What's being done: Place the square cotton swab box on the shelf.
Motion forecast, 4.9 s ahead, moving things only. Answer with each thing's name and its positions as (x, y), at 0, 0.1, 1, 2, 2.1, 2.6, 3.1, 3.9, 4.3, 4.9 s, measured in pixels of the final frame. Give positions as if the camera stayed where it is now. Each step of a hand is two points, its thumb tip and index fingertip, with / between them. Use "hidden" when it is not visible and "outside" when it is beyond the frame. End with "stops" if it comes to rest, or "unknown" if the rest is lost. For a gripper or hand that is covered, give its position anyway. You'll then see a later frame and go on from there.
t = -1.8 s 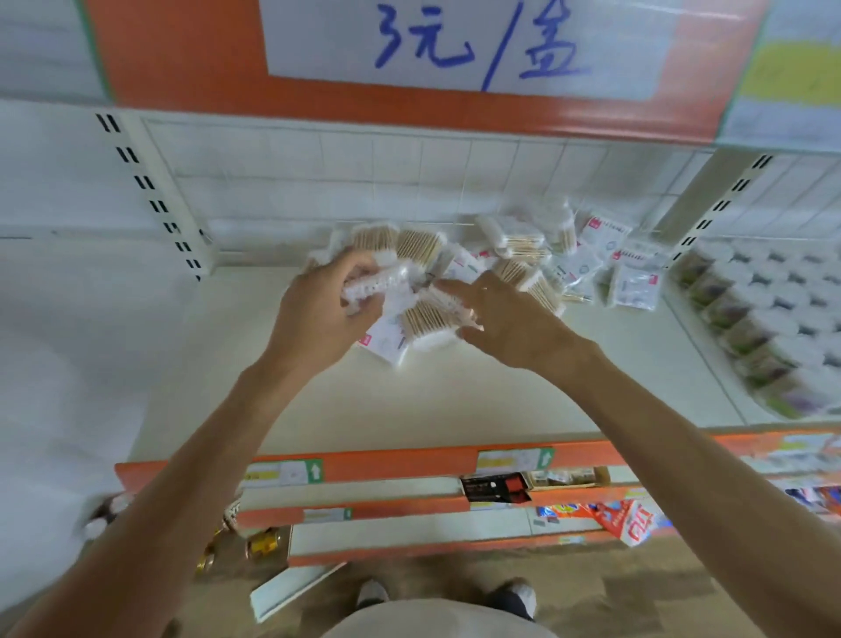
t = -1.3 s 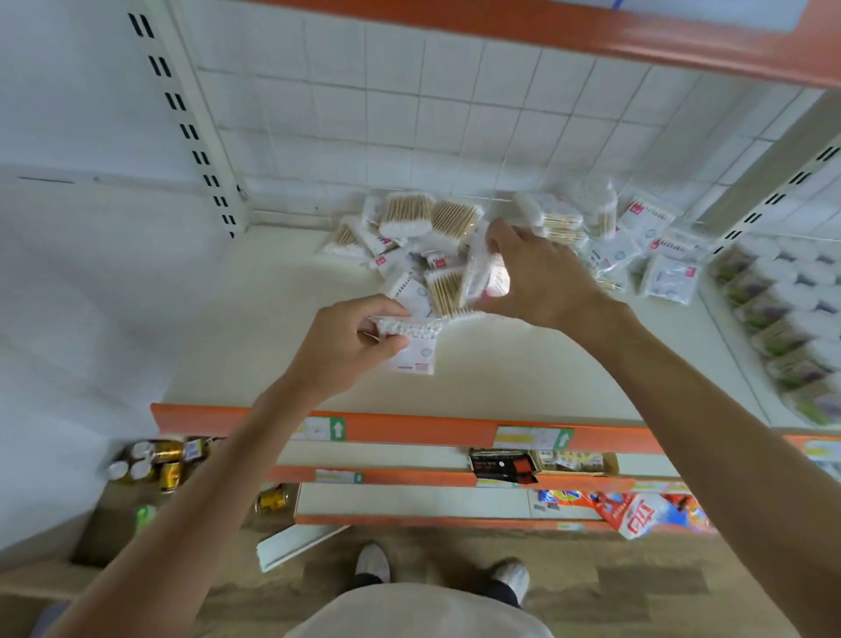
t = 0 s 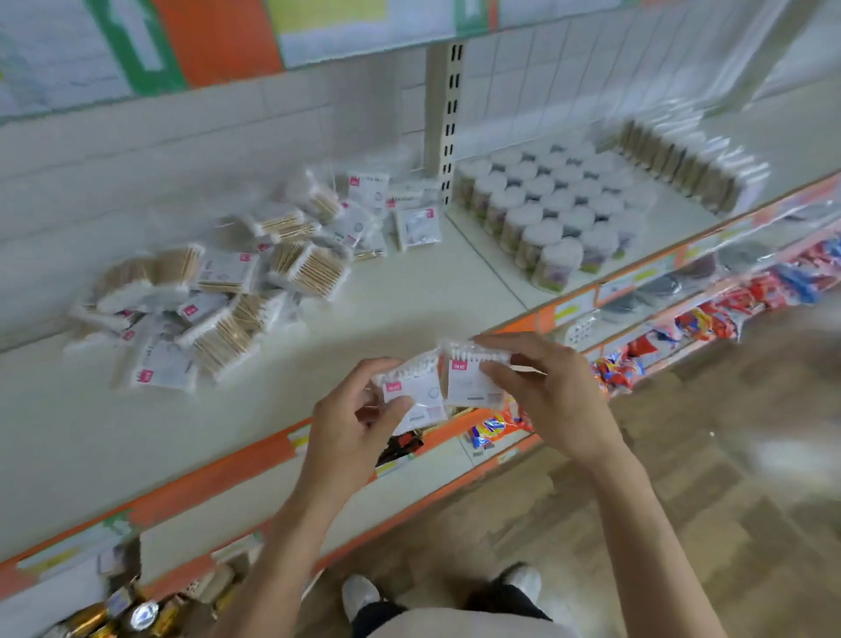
bag of cotton swabs: (413, 392) (474, 385) (816, 327) outside outside outside (817, 166) (809, 161) (816, 144) (793, 114)
bag of cotton swabs: (473, 375) (557, 369) outside outside outside outside (823, 106) (743, 122) outside outside
left hand: (408, 399)/(406, 370) (465, 389)/(468, 361) (803, 327)/(814, 300) outside outside outside/(839, 165) (819, 170)/(814, 154) (815, 165)/(803, 150) (817, 148)/(810, 129) (788, 114)/(768, 87)
right hand: (486, 366)/(477, 342) (555, 364)/(545, 341) outside outside outside outside (773, 119)/(771, 109) (708, 127)/(701, 115) (814, 110)/(802, 98) (801, 106)/(799, 95)

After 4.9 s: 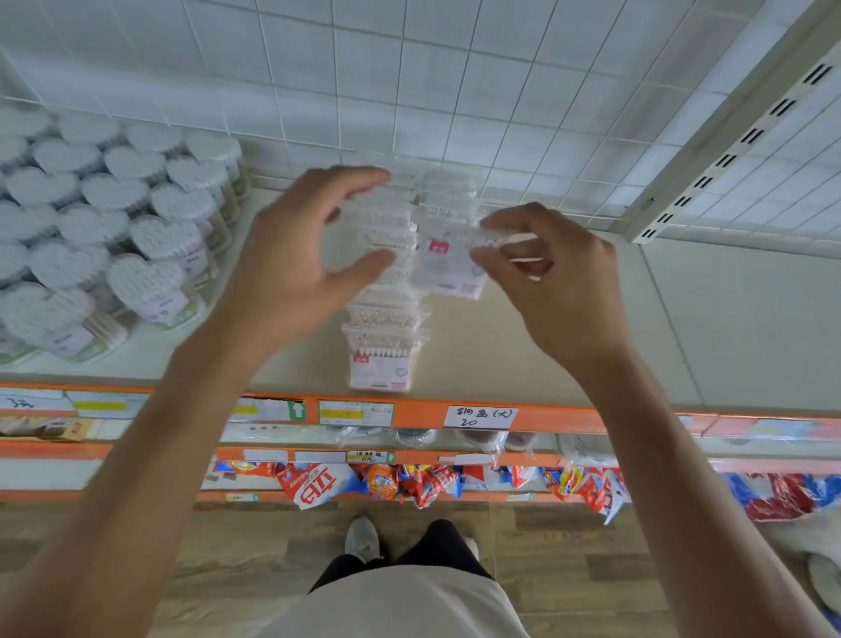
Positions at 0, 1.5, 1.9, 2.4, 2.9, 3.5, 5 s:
left hand: (394, 253)/(386, 181) (404, 354)/(389, 286) (111, 550)/(52, 477) outside outside outside outside
right hand: (483, 254)/(485, 231) (457, 324)/(465, 267) (170, 463)/(176, 388) outside outside outside outside

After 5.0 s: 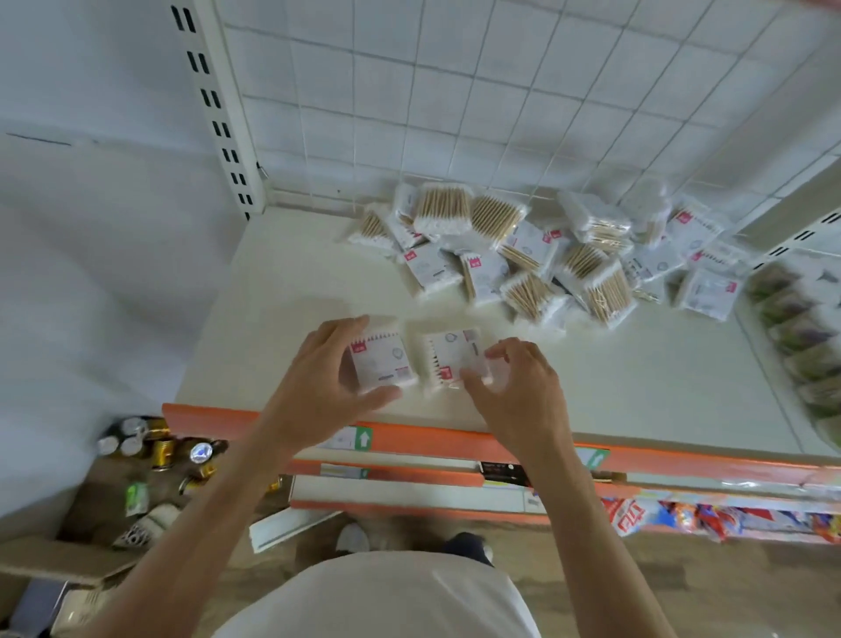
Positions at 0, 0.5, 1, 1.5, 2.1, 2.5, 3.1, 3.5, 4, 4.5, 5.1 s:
bag of cotton swabs: (381, 359) (387, 355) (376, 357) (437, 395) outside outside outside outside outside outside outside
bag of cotton swabs: (455, 357) (448, 369) (445, 376) (504, 430) outside outside outside outside outside outside outside
left hand: (395, 388)/(367, 316) (382, 384)/(384, 318) (358, 357)/(370, 320) (419, 401)/(426, 370) (810, 615)/outside outside outside outside outside outside outside
right hand: (468, 366)/(490, 350) (441, 384)/(439, 319) (448, 371)/(452, 348) (513, 430)/(531, 398) outside outside outside outside outside outside outside

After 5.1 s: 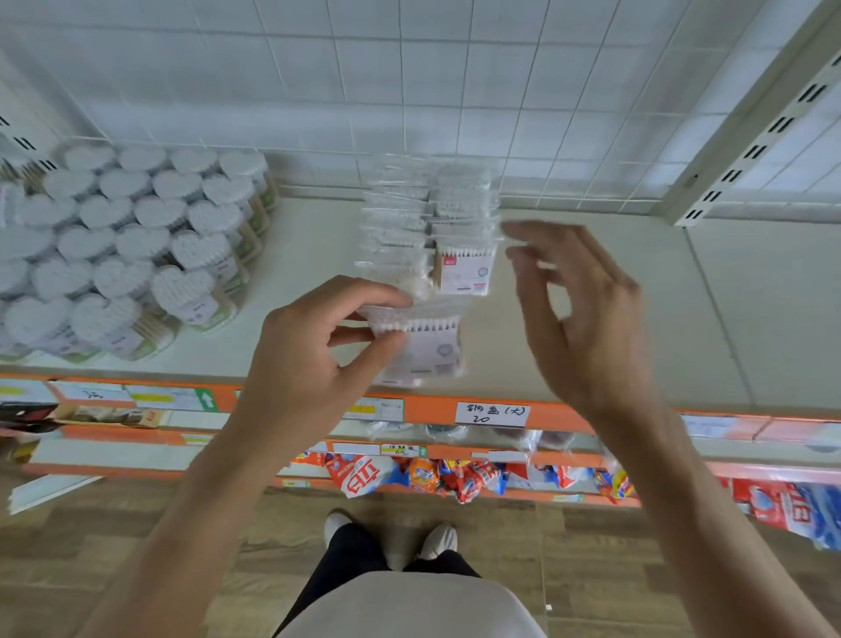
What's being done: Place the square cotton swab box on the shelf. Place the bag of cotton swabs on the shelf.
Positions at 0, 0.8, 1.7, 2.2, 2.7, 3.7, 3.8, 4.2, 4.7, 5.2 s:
bag of cotton swabs: (420, 342) (475, 277) (443, 277) stops
left hand: (400, 332)/(408, 305) (418, 314)/(432, 267) (319, 290)/(337, 221) outside outside outside outside outside outside outside
right hand: (528, 255)/(513, 226) (493, 271)/(491, 255) (394, 283)/(395, 215) outside outside outside outside outside outside outside

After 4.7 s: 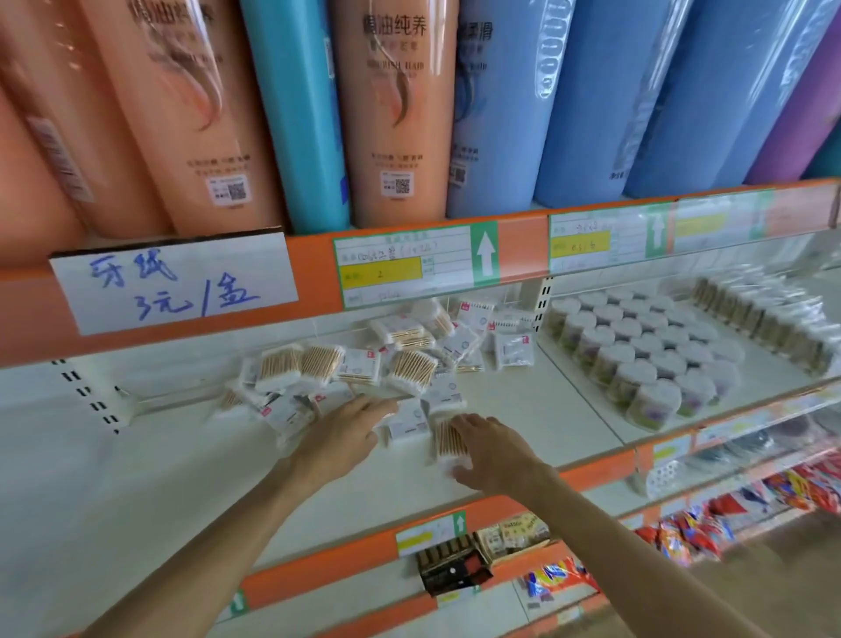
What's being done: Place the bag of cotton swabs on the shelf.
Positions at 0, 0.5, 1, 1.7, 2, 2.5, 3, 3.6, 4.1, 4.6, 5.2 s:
bag of cotton swabs: (402, 421) (368, 460) (376, 459) (397, 487) (484, 480) (792, 486) outside outside outside outside outside
bag of cotton swabs: (451, 439) (436, 435) (430, 444) (456, 469) (541, 472) outside outside outside outside outside outside
left hand: (366, 429)/(394, 400) (370, 456)/(377, 438) (370, 469)/(367, 434) (390, 486)/(395, 464) (474, 480)/(483, 458) (769, 482)/(794, 464) outside outside outside outside outside
right hand: (453, 466)/(453, 422) (447, 440)/(435, 416) (440, 438)/(436, 419) (469, 457)/(459, 442) (554, 461)/(545, 447) outside outside outside outside outside/(829, 292) (829, 314)/(816, 309)

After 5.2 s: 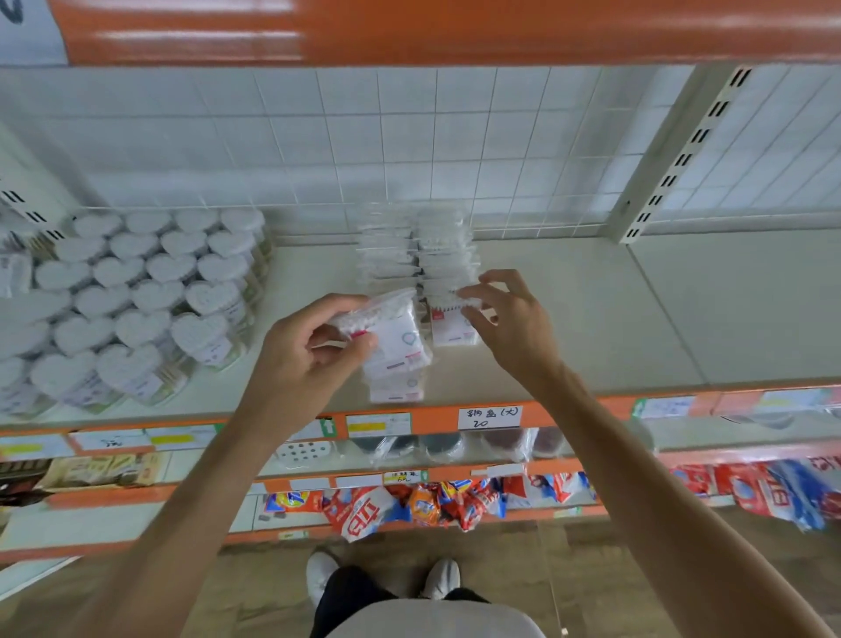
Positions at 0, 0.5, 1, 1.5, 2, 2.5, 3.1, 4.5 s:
bag of cotton swabs: (389, 334) (465, 289) (471, 305) (461, 335) (462, 343) (462, 343) hidden hidden
left hand: (374, 337)/(378, 308) (458, 293)/(462, 266) (448, 300)/(444, 252) (433, 344)/(421, 308) (407, 342)/(405, 304) outside outside outside
right hand: (466, 308)/(460, 296) (486, 299)/(479, 253) (482, 297)/(480, 277) (467, 336)/(465, 316) (473, 322)/(485, 284) (23, 528)/(25, 464) outside outside

